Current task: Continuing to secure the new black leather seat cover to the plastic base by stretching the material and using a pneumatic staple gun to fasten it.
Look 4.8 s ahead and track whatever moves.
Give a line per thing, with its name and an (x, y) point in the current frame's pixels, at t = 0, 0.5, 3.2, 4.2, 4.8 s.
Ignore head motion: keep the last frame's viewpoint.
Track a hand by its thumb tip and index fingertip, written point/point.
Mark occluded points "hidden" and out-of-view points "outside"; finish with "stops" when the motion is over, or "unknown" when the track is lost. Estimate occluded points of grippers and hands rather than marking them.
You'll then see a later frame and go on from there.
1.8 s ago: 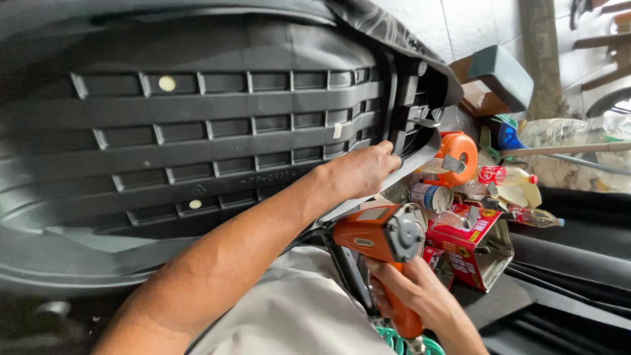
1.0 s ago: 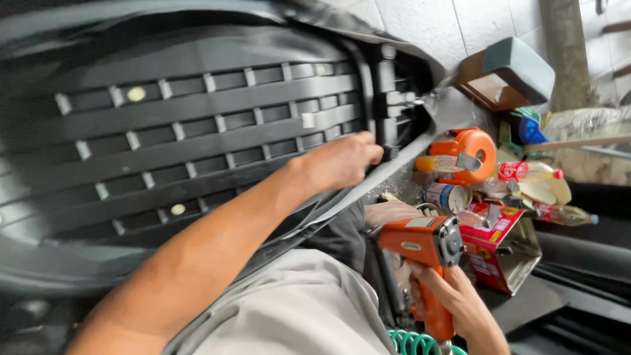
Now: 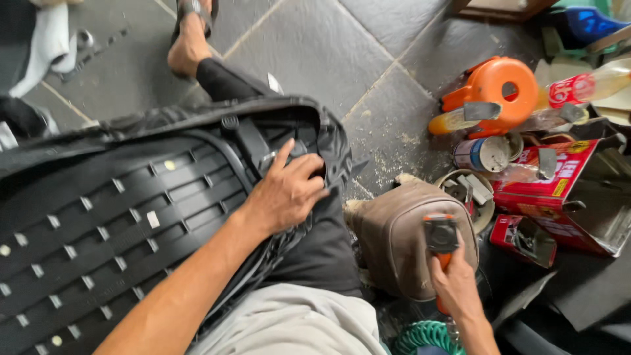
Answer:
black motorcycle seat with leather cover: (123, 232) (120, 232) (128, 198) (137, 196) (151, 197)
orange pneumatic staple gun: (444, 247) (354, 240) (474, 244) (446, 232) (368, 238)
left hand: (327, 199)/(315, 196) (299, 177)/(302, 185) (162, 303)/(148, 251) (325, 192)/(315, 191) (315, 194)/(319, 190)
right hand: (434, 261)/(453, 233) (356, 262)/(365, 270) (385, 140)/(379, 119) (434, 246)/(450, 230) (373, 262)/(378, 272)

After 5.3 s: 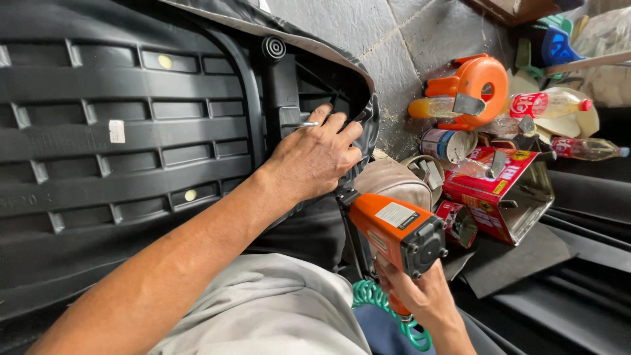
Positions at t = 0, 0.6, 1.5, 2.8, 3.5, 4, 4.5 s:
black motorcycle seat with leather cover: (123, 133) (113, 132) (42, 171) (40, 170) (22, 165) (29, 168) (19, 174)
orange pneumatic staple gun: (396, 242) (374, 253) (406, 278) (400, 240) (401, 219) (386, 207) (386, 197)
left hand: (336, 167)/(343, 166) (337, 167)/(346, 163) (321, 228)/(308, 211) (301, 194)/(303, 198) (303, 192)/(302, 196) (297, 191)/(298, 195) (298, 186)/(298, 189)
right hand: (385, 265)/(386, 272) (368, 275)/(367, 284) (404, 307)/(398, 282) (408, 270)/(401, 246) (416, 250)/(406, 242) (398, 234)/(400, 222) (399, 222)/(394, 206)

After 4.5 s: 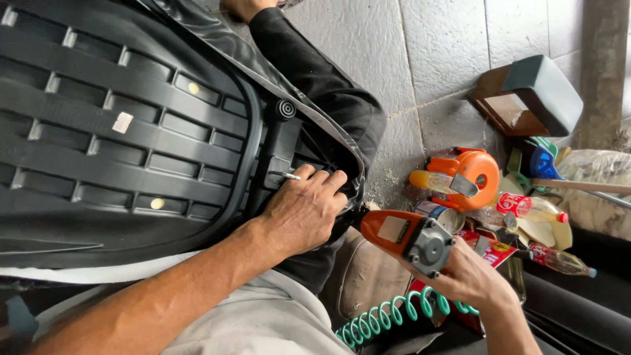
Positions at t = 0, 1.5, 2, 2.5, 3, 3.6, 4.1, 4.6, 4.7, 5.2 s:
black motorcycle seat with leather cover: (118, 128) (141, 105) (362, 141) outside outside (284, 243) (286, 262) (311, 259) (327, 243) (360, 191)
orange pneumatic staple gun: (409, 242) (387, 272) (391, 268) stops
left hand: (331, 212)/(331, 215) (2, 251)/(52, 203) (125, 206)/(144, 6) unknown
right hand: (411, 270)/(406, 255) (375, 290)/(405, 269) (361, 244)/(340, 242) (348, 84)/(304, 51) unknown

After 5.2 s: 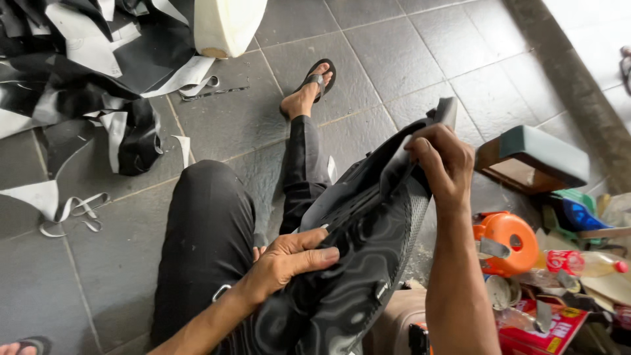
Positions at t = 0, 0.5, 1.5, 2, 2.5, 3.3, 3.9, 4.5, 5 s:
black motorcycle seat with leather cover: (355, 247) (289, 191) (249, 207) (247, 213) stops
orange pneumatic staple gun: (419, 338) (419, 338) (436, 341) (349, 267) (332, 250) (327, 270) (327, 283) (331, 305) (332, 300)
left hand: (335, 256)/(337, 268) (312, 226)/(302, 232) (296, 262)/(301, 267) (294, 264)/(300, 268) (296, 266)/(303, 271) (294, 263)/(298, 266) (292, 254)/(301, 258) stops
right hand: (421, 147)/(410, 158) (430, 139)/(398, 154) outside/(459, 337) (343, 276)/(370, 304) (324, 262)/(349, 287) (318, 280)/(342, 314) (318, 296)/(338, 328) (319, 322)/(341, 352) (322, 315)/(341, 347)

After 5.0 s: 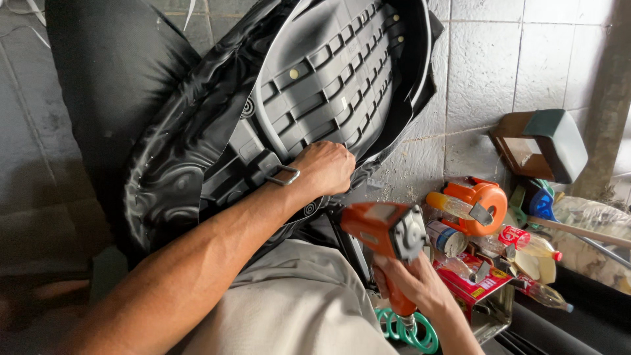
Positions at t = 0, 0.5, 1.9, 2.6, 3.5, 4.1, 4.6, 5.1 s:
black motorcycle seat with leather cover: (291, 110) (303, 112) (288, 110) (288, 108) (286, 109) (287, 106) (285, 106) (300, 97)
orange pneumatic staple gun: (386, 245) (400, 269) (373, 254) (359, 254) (388, 206) (410, 214) (431, 259) (457, 234)
left hand: (337, 175)/(338, 178) (323, 208)/(326, 211) (317, 191)/(325, 196) (323, 188)/(329, 190) (314, 191)/(325, 193) (316, 183)/(330, 188) (373, 187)/(363, 164) (370, 160)/(363, 164)
right hand: (377, 259)/(387, 291) (394, 286)/(389, 284) (364, 272)/(368, 291) (351, 271)/(356, 303) (386, 221)/(391, 256) (412, 227)/(412, 260) (422, 270)/(425, 267) (454, 242)/(451, 273)

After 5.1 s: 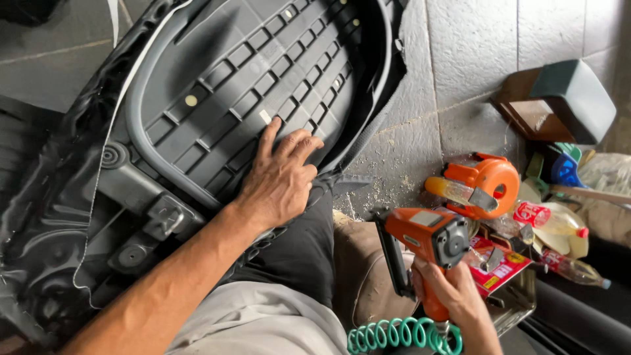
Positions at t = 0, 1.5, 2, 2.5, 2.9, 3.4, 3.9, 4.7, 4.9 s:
black motorcycle seat with leather cover: (212, 128) (213, 139) (211, 142) (213, 140) (218, 138) (209, 142) (222, 166) (432, 332) outside
orange pneumatic staple gun: (426, 251) (354, 171) (345, 186) (335, 198) (341, 213) (370, 243) (400, 286) (441, 347) (441, 347)
left hand: (308, 183)/(305, 186) (299, 183)/(300, 179) (298, 185)/(313, 180) (303, 185)/(306, 191) (302, 184)/(306, 184) (295, 188)/(311, 175) (235, 326)/(210, 298) outside outside
right hand: (421, 262)/(422, 298) (345, 190)/(370, 223) (336, 203)/(363, 230) (326, 216)/(352, 239) (338, 232)/(360, 259) (368, 260)/(383, 292) (387, 300)/(421, 288) (570, 238)/(534, 183) (555, 271)/(509, 215)

